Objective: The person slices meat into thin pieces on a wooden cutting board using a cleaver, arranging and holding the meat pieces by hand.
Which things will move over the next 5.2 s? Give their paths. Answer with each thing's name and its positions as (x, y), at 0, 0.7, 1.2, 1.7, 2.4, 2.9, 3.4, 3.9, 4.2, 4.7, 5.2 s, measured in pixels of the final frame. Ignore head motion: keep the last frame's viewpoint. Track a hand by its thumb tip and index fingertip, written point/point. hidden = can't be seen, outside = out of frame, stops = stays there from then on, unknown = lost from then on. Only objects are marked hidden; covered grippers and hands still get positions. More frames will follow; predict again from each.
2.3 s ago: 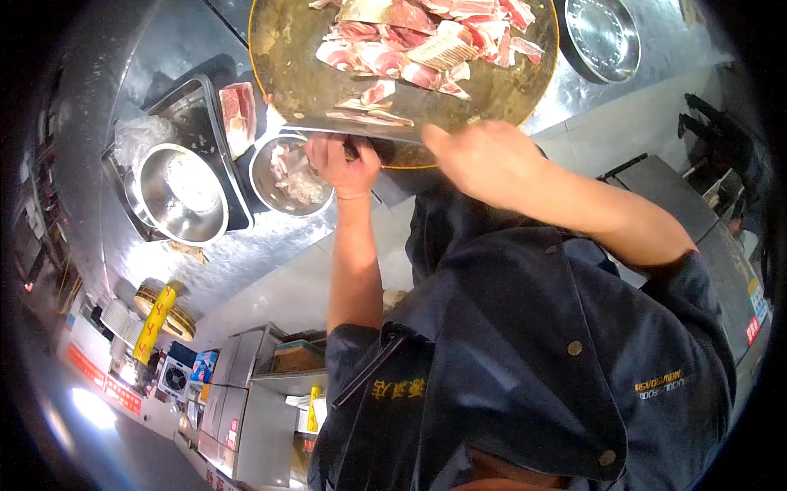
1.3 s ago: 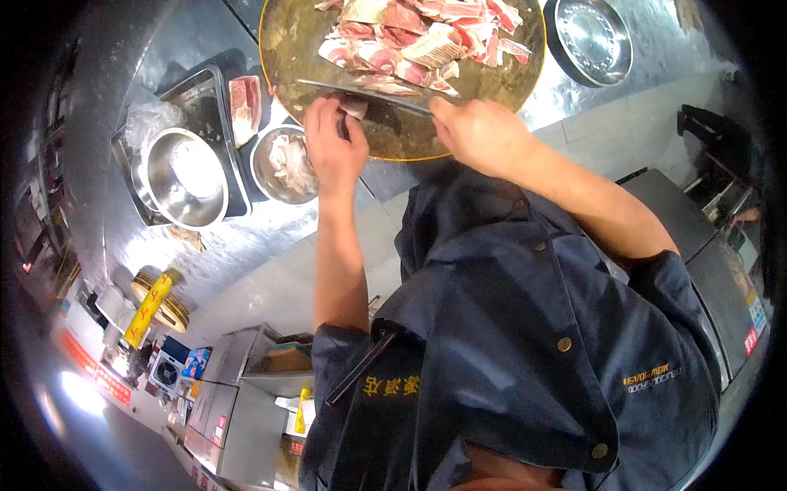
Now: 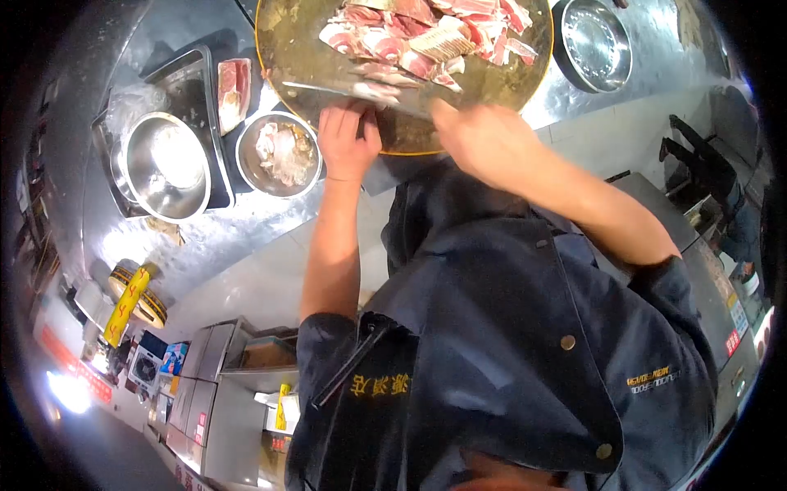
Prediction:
steel cleaver: (369, 97) (360, 94) (366, 97) (374, 97) (406, 114) (390, 103) (455, 117) (480, 151) (487, 151) (490, 144) (495, 125)
pile of thin pork slices: (424, 33) (424, 33) (424, 33) (424, 33) (424, 33) (424, 33) outside outside outside outside outside
left hand: (365, 115)/(366, 104) (366, 116)/(368, 109) (365, 117)/(364, 108) (368, 119)/(367, 111) (367, 120)/(366, 113) (369, 119)/(366, 114) (422, 80)/(399, 18) (448, 55)/(475, 39) (448, 55)/(465, 45) (545, 13)/outside outside
right hand: (445, 134)/(451, 125) (425, 123)/(427, 113) (431, 124)/(435, 116) (439, 131)/(445, 123) (470, 149)/(479, 143) (445, 133)/(458, 124) (500, 145)/(512, 126) (527, 170)/(532, 153) (531, 162)/(533, 147) (531, 154)/(534, 139) (535, 143)/(542, 124)

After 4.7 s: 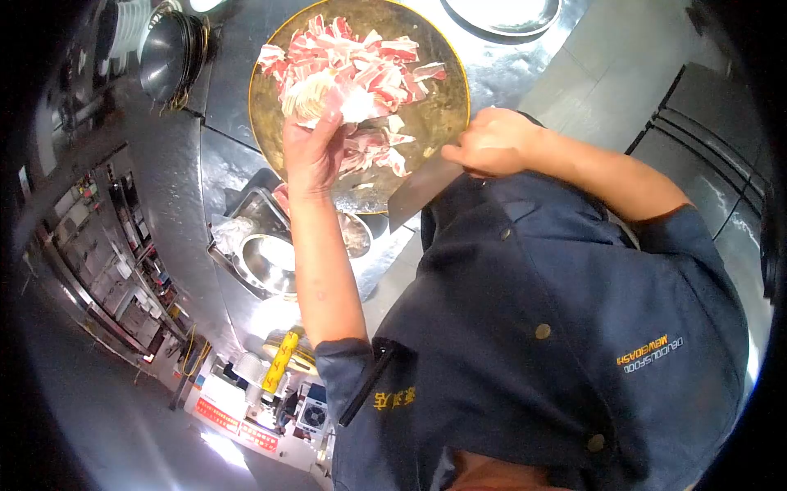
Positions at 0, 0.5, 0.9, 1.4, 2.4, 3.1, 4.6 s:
steel cleaver: (425, 184) (422, 167) (422, 168) (423, 168) (409, 158) (410, 162) (370, 174)
pile of thin pork slices: (344, 76) (343, 72) (343, 73) (345, 71) (344, 72) (344, 65) (336, 98)
left hand: (335, 109)/(326, 74) (305, 98)/(308, 78) (285, 102)/(299, 80) (299, 92)/(302, 81) (323, 99)/(307, 87) (353, 75)/(334, 64) (286, 137)/(271, 123)
right hand: (471, 165)/(467, 151) (472, 153)/(466, 134) (475, 156)/(465, 136) (477, 155)/(468, 135) (465, 145)/(458, 127) (465, 151)/(457, 130) (418, 155)/(412, 140)

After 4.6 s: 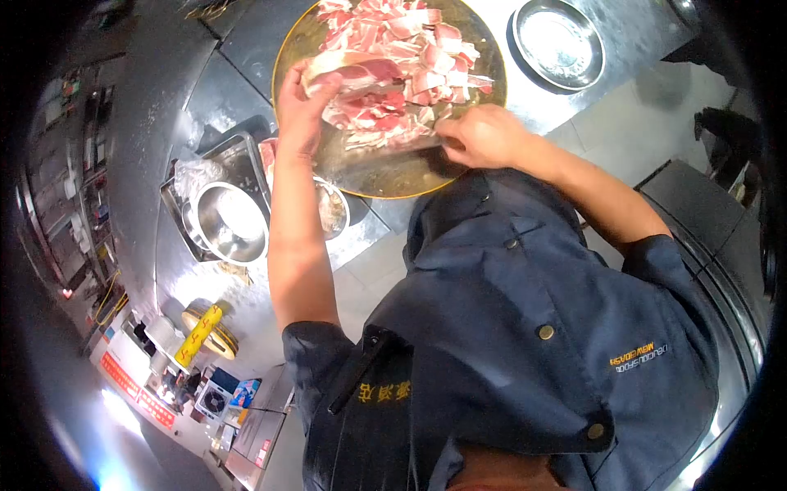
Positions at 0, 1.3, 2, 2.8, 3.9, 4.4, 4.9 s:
steel cleaver: (396, 150) (377, 136) (341, 146) (338, 148) (360, 155) (319, 147) (342, 155)
long block of streaky pork: (353, 71) (354, 164) (359, 156) (358, 159) (359, 166) (356, 158) (357, 165)
pile of thin pork slices: (403, 64) (383, 80) stops
left hand: (336, 77)/(321, 58) (360, 165)/(347, 156) (362, 162)/(361, 155) (360, 162)/(360, 156) (359, 165)/(354, 146) (358, 162)/(358, 156) (359, 165)/(358, 163)
right hand: (452, 148)/(450, 133) (430, 160)/(438, 144) (392, 162)/(400, 147) (399, 163)/(401, 148) (420, 173)/(427, 158) (368, 160)/(374, 145) (397, 171)/(402, 156)

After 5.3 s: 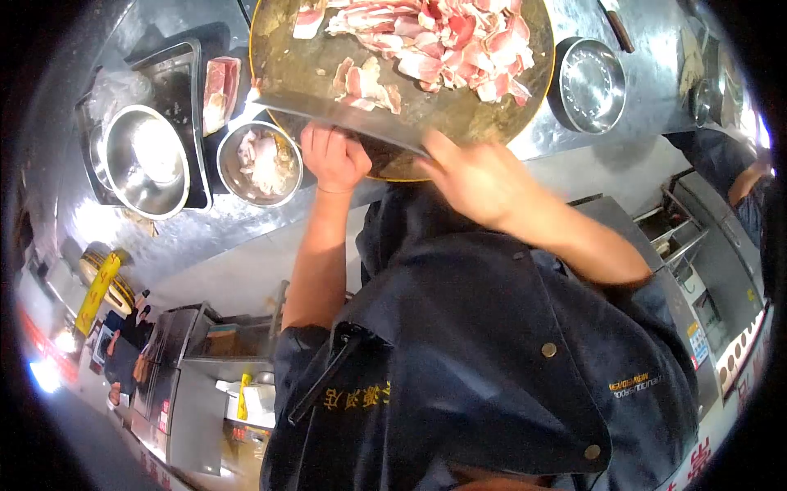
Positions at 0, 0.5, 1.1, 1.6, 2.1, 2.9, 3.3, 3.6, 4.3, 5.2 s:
steel cleaver: (350, 122) (353, 124) (365, 131) (374, 139) (374, 140) (311, 110) (319, 124) hidden hidden (379, 157)
long block of streaky pork: (344, 133) (346, 136) (344, 138) (342, 141) (340, 146) (341, 146) hidden hidden hidden (338, 157)
left hand: (349, 128)/(351, 124) (344, 131)/(350, 119) (344, 129)/(348, 121) (345, 130)/(349, 123) (346, 130)/(346, 124) (343, 134)/(343, 129) (336, 139)/(335, 133) (344, 142)/(337, 138) (343, 140)/(334, 133) (350, 132)/(348, 118)
right hand: (423, 167)/(434, 148) (426, 173)/(438, 153) (438, 183)/(456, 165) (448, 193)/(462, 174) (447, 193)/(461, 176) (374, 147)/(388, 130) (387, 161)/(402, 147) (407, 180)/(423, 164) (435, 203)/(451, 186) (448, 213)/(465, 197)

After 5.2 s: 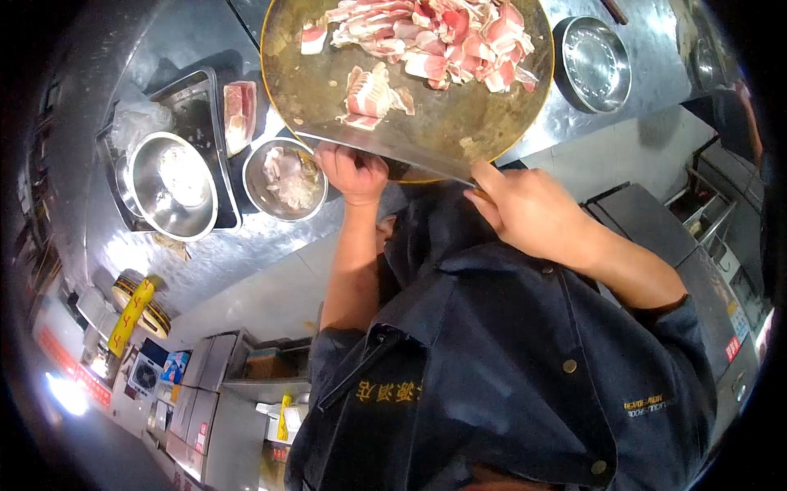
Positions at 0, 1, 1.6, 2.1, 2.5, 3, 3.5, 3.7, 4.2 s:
steel cleaver: (396, 152) (333, 120) (349, 136) (379, 139) (333, 123) (463, 166) (519, 150) (496, 160) (516, 196)
long block of streaky pork: (358, 160) (358, 153) (357, 158) (358, 157) (354, 150) (323, 126) hidden hidden hidden
left hand: (367, 135)/(363, 121) (359, 142)/(354, 136) (367, 139)/(359, 128) (361, 141)/(356, 134) (362, 139)/(349, 133) (326, 133)/(305, 111) (378, 113)/(363, 79) (378, 121)/(361, 87) (321, 172)/(321, 108)
right hand: (470, 200)/(485, 182) (396, 155)/(407, 139) (422, 174)/(432, 157) (447, 182)/(457, 166) (399, 156)/(407, 143) (528, 199)/(530, 192) (555, 210)/(561, 196) (544, 212)/(553, 199) (557, 246)/(560, 218)

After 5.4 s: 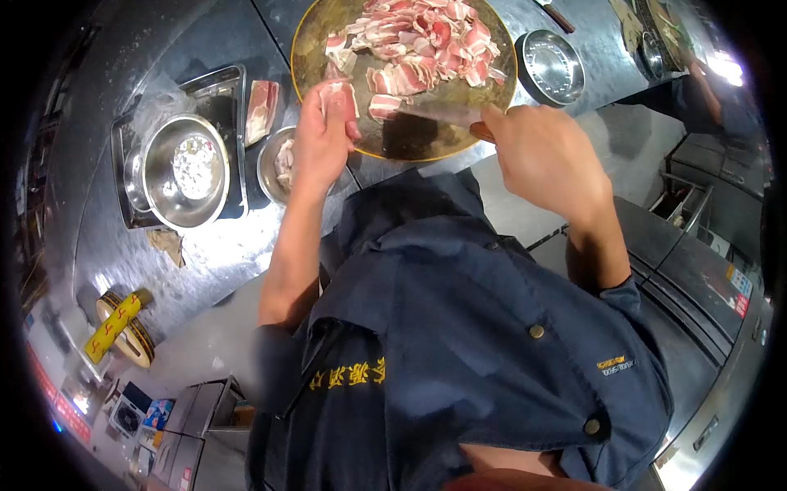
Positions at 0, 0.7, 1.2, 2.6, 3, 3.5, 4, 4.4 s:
steel cleaver: (440, 113) (479, 109) (492, 115) (478, 117) stops
left hand: (349, 99)/(347, 86) (387, 115)/(380, 103) (394, 120)/(383, 116) (397, 76)/(405, 65) (410, 63)/(405, 39) (405, 79)/(399, 71) (385, 104)/(383, 79) (369, 109)/(363, 96)
right hand: (509, 141)/(500, 127) (538, 152)/(532, 134) (531, 150)/(533, 143) (516, 156)/(524, 155) (519, 155)/(525, 153) (512, 154)/(520, 152) stops

